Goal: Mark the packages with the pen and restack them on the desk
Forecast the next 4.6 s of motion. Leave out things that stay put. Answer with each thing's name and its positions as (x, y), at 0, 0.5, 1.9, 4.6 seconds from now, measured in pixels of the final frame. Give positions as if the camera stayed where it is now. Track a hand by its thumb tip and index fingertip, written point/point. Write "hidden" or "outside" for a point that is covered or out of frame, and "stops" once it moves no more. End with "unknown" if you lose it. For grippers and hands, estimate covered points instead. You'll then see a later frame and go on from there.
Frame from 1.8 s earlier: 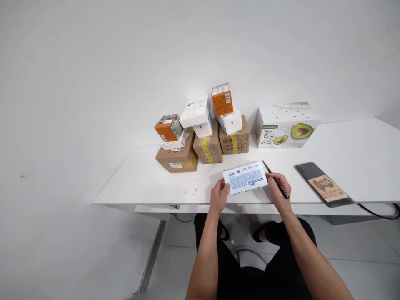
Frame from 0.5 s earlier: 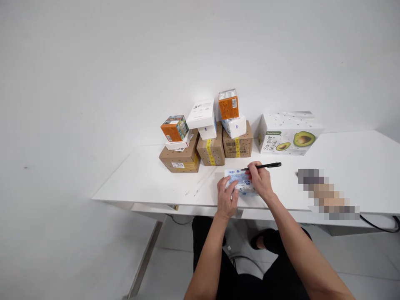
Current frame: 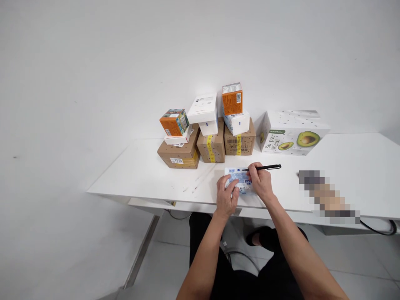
white and blue tissue pack: (241, 180) (241, 180) (244, 180) (232, 174)
black pen: (261, 167) (258, 168) (268, 178) (268, 178)
smartphone with picture case: (327, 196) (327, 196) (318, 190) (254, 201)
right hand: (250, 165)/(249, 170) (248, 165)/(247, 172) (307, 192)/(319, 185) (260, 188)/(241, 184)

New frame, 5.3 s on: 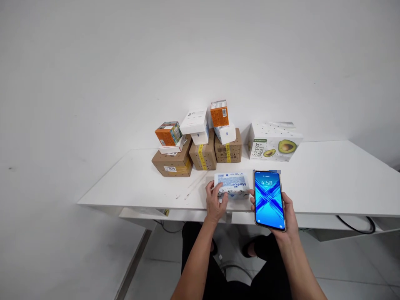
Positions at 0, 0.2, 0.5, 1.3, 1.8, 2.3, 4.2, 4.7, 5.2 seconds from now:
white and blue tissue pack: (233, 185) (232, 185) (233, 185) (232, 184) (237, 178) (278, 119) stops
smartphone with picture case: (269, 200) (274, 200) (278, 196) (284, 192) stops
small orange printed box: (219, 113) (219, 113) (219, 113) (219, 113) (219, 113) (219, 113) (236, 137) (224, 187) (222, 180)
left hand: (225, 193)/(223, 184) (225, 193)/(223, 184) (225, 193)/(223, 184) (222, 193)/(222, 184) (210, 190)/(204, 181) (214, 190)/(210, 182) (215, 190)/(215, 184) (210, 185)/(209, 181) (206, 180)/(211, 173)
right hand: (279, 192)/(261, 184) (283, 192)/(264, 185) (277, 190)/(273, 185) (246, 192)/(248, 170) (246, 190)/(247, 169) (282, 125)/(300, 105) (244, 135)/(243, 131) (231, 186)/(233, 187) (227, 191)/(232, 173)

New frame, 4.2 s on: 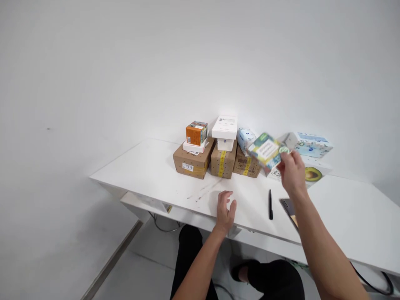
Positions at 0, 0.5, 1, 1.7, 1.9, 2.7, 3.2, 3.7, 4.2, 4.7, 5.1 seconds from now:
small orange printed box: (267, 152) (241, 198) (239, 191) (243, 192) (243, 193) (244, 193) (244, 195) (244, 197) (244, 193) (245, 197) (245, 193)
left hand: (234, 200)/(233, 193) (229, 194)/(227, 188) (226, 187)/(230, 182) (235, 191)/(235, 184) (235, 194)/(235, 185) (231, 191)/(230, 185) (229, 188)/(231, 181) (229, 190)/(231, 186) (231, 191)/(233, 184) (232, 190)/(234, 187) (232, 190)/(235, 188)
right hand: (282, 152)/(279, 149) (251, 200)/(251, 201) (244, 204)/(251, 187) (246, 203)/(253, 186) (247, 204)/(254, 187) (254, 203)/(256, 196) (249, 201)/(263, 192) (254, 202)/(258, 191) (249, 204)/(257, 191) (259, 199)/(260, 197) (258, 200)/(252, 199)

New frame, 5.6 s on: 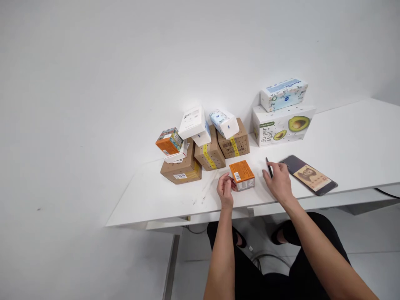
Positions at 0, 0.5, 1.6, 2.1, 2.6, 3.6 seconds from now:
black pen: (269, 169) (269, 173) (264, 162) (268, 170) (266, 166) (260, 174)
left hand: (229, 180)/(228, 174) (231, 180)/(229, 173) (242, 186)/(240, 178) stops
right hand: (264, 171)/(267, 164) (270, 170)/(264, 170) (255, 158)/(255, 168) (253, 165)/(255, 175) (253, 164)/(255, 174) (277, 171)/(278, 160)

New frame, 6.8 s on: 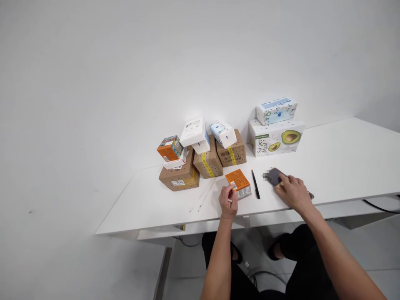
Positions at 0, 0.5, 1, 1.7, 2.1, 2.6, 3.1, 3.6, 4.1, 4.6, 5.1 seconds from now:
small orange printed box: (238, 183) (232, 181) (232, 175) (278, 120) (278, 120) (274, 100) (297, 129) (285, 159) (278, 139) (274, 97) (275, 97)
left hand: (234, 192)/(235, 186) (229, 191)/(229, 186) (225, 193)/(221, 185) (228, 190)/(230, 185) (229, 189)/(231, 185) (230, 189)/(232, 185) (229, 189)/(232, 186) (230, 187)/(234, 186) stops
right hand: (279, 185)/(281, 175) (232, 194)/(242, 176) (234, 185)/(241, 166) (277, 133)/(275, 118) (279, 130)/(276, 115) (272, 107)/(277, 87) (262, 123)/(263, 108) (278, 161)/(284, 150) (285, 147)/(280, 129) (278, 98)/(279, 90) (232, 133)/(236, 116)

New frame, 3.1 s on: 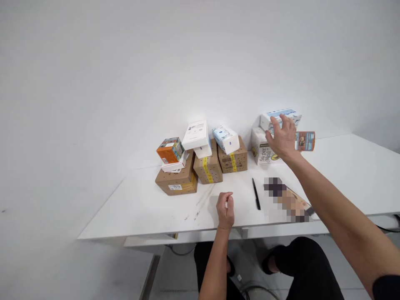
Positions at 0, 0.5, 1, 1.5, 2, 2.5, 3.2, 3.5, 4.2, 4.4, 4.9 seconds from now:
black pen: (256, 193) (256, 193) (256, 193) (256, 193) (256, 193) (256, 193) (255, 186) (256, 187) (263, 188) stops
small orange printed box: (304, 141) (288, 169) (284, 150) (281, 107) stops
white and blue tissue pack: (226, 138) (226, 138) (226, 138) (226, 138) (226, 138) (243, 154) (228, 198) (229, 199) (230, 191) (233, 187) (233, 190)
left hand: (230, 197)/(233, 194) (232, 196)/(235, 194) (232, 196)/(237, 196) (232, 195)/(237, 197) (232, 195)/(238, 196) (222, 192)/(226, 190) (217, 193)/(213, 187) (214, 190)/(223, 185) (215, 183)/(224, 178) (219, 183)/(225, 178) (221, 200)/(218, 188)
right hand: (268, 132)/(271, 117) (281, 171)/(287, 161) (292, 158)/(287, 140) (286, 108)/(286, 101) (237, 140)/(242, 122) (249, 164)/(256, 154) (255, 194)/(254, 185) (256, 194)/(250, 188) (248, 199)/(248, 189) (250, 196)/(250, 188) (258, 194)/(253, 187)

